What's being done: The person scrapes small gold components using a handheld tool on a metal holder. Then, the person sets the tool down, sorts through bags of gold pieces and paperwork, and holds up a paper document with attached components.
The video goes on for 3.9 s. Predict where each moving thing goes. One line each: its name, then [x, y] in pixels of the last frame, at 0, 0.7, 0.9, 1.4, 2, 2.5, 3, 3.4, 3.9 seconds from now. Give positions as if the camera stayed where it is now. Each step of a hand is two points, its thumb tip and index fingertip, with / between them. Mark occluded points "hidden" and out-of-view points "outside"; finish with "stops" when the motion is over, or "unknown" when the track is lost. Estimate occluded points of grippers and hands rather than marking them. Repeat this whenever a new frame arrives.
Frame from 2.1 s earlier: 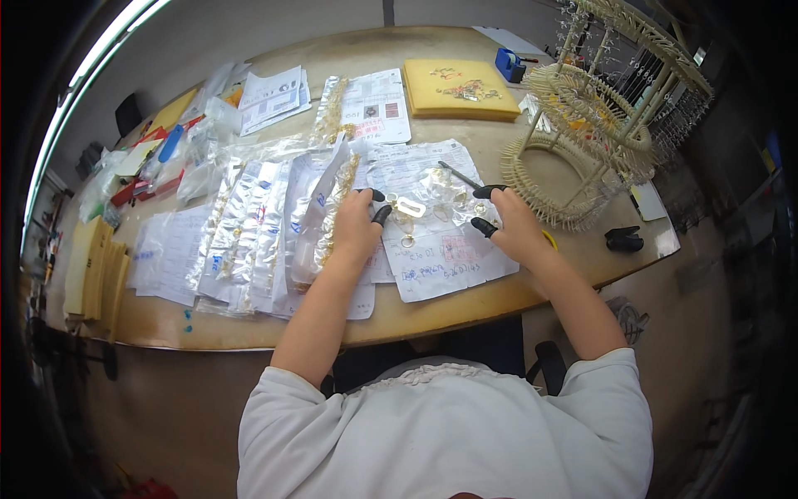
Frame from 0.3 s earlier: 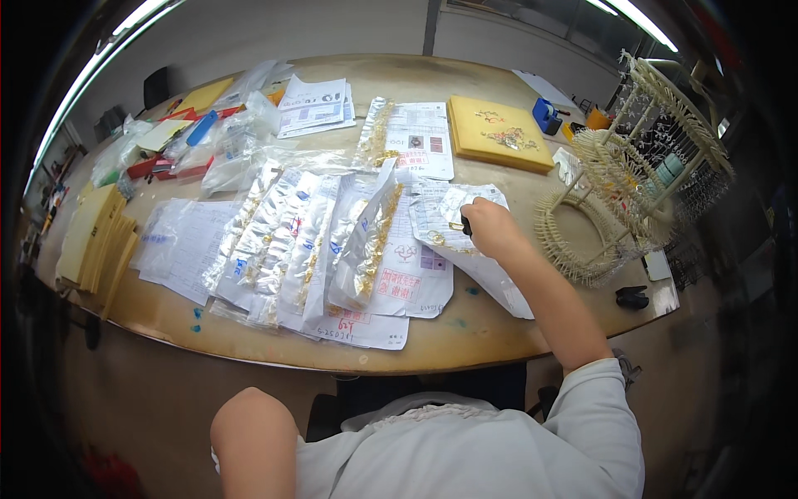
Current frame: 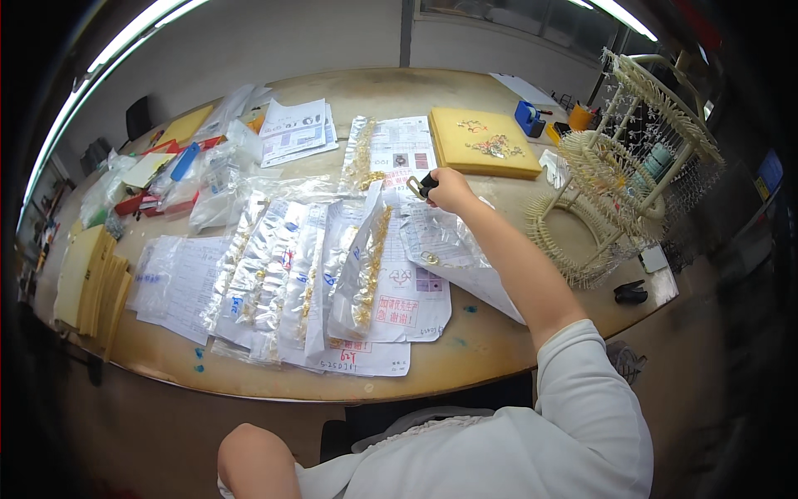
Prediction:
small oval metal holder: [415, 188] [395, 163] stops
bunch of order sheets with bags of gold pieces: [355, 268] [355, 268] [355, 268] [351, 282] [354, 284] [371, 280] [359, 287] [359, 288] [345, 294]
right hand: [433, 194]/[429, 190] [378, 253]/[377, 227] [362, 276]/[351, 241] [343, 281]/[337, 274] [347, 278]/[347, 250] [381, 271]/[375, 261] [363, 284]/[364, 260] [350, 281]/[363, 255] [344, 280]/[349, 256]

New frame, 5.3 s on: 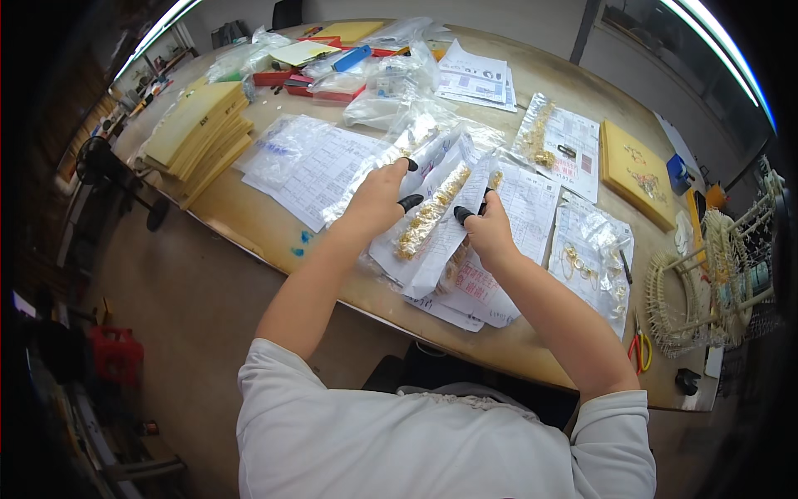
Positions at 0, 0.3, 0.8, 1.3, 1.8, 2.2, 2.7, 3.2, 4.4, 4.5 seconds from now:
red-stamped document with gold component strip marked 21: hidden hidden hidden [412, 179] [410, 183] [404, 205] [402, 205] [400, 205] [419, 198] [420, 198]
left hand: [399, 197]/[403, 173] [362, 204]/[366, 189] [387, 217]/[395, 207] [407, 237]/[415, 229] [407, 227]/[417, 203] [375, 208]/[387, 185] [368, 209]/[386, 182] [376, 206]/[391, 184] [390, 216]/[415, 176] [389, 219]/[418, 177]
right hand: [467, 219]/[470, 197] [461, 221]/[467, 198] [463, 217]/[464, 195] [447, 204]/[466, 188] [454, 209]/[467, 183] stops

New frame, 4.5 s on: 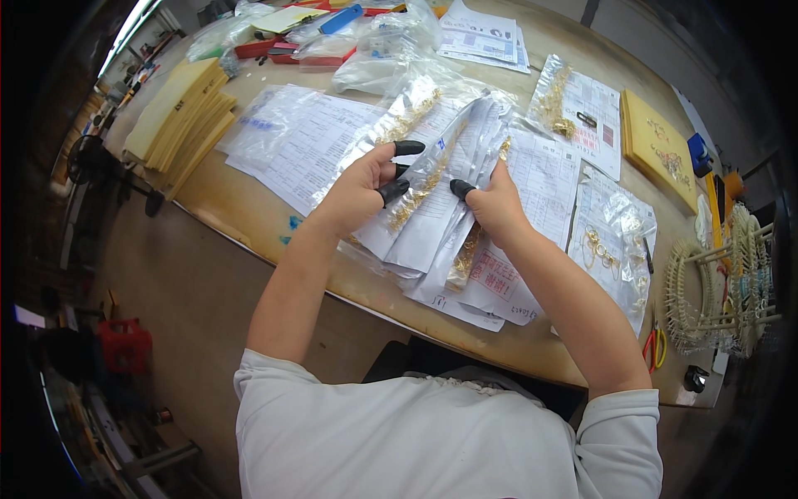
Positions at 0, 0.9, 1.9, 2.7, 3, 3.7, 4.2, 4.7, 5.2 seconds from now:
red-stamped document with gold component strip marked 21: [424, 180] [422, 165] [421, 170] [423, 172] [422, 172] [419, 174] [414, 171] [401, 184] [420, 167]
left hand: [389, 200]/[421, 150] [380, 205]/[399, 190] [379, 185]/[394, 179] [379, 195]/[394, 191] [387, 198]/[400, 187] [401, 227]/[412, 209] [384, 213]/[389, 195] [349, 173]/[365, 159] [408, 184]/[418, 168]

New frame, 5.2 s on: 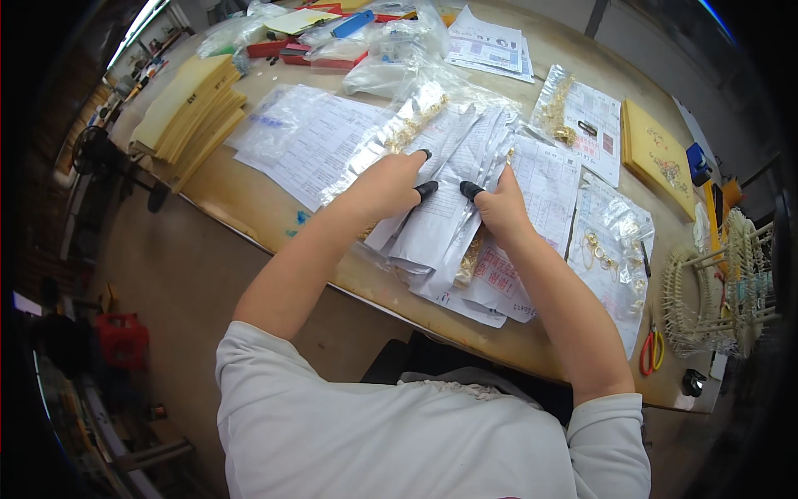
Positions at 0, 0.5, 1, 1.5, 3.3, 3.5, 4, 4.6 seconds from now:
bunch of order sheets with bags of gold pieces: [461, 208] [451, 197] [437, 221] [399, 180] stops
red-stamped document with gold component strip marked 21: [424, 168] [385, 159] [352, 78] [524, 150] [543, 192] [542, 190] [543, 186] [543, 194]
left hand: [412, 185]/[422, 170] [339, 139]/[356, 123] [227, 96]/[261, 39] [402, 136]/[436, 91] [455, 191]/[467, 144] [465, 194]/[467, 153] [482, 188]/[462, 161] [453, 201]/[459, 160]
right hand: [465, 188]/[481, 157] [466, 172]/[473, 142] [455, 172]/[445, 144] [642, 198]/[585, 166] [583, 241]/[587, 227] [582, 243]/[587, 229] stops

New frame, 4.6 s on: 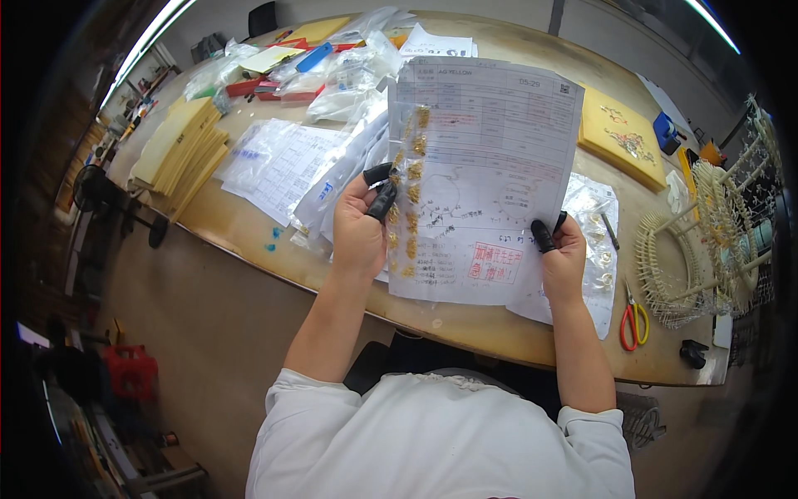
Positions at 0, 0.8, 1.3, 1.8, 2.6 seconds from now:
red-stamped document with gold component strip marked 21: [478, 182] [473, 188] [469, 194] [467, 196] [425, 194]
left hand: [393, 200]/[393, 164] [396, 208]/[393, 164] [391, 210]/[391, 163] [387, 213]/[391, 165] [345, 208]/[352, 186]

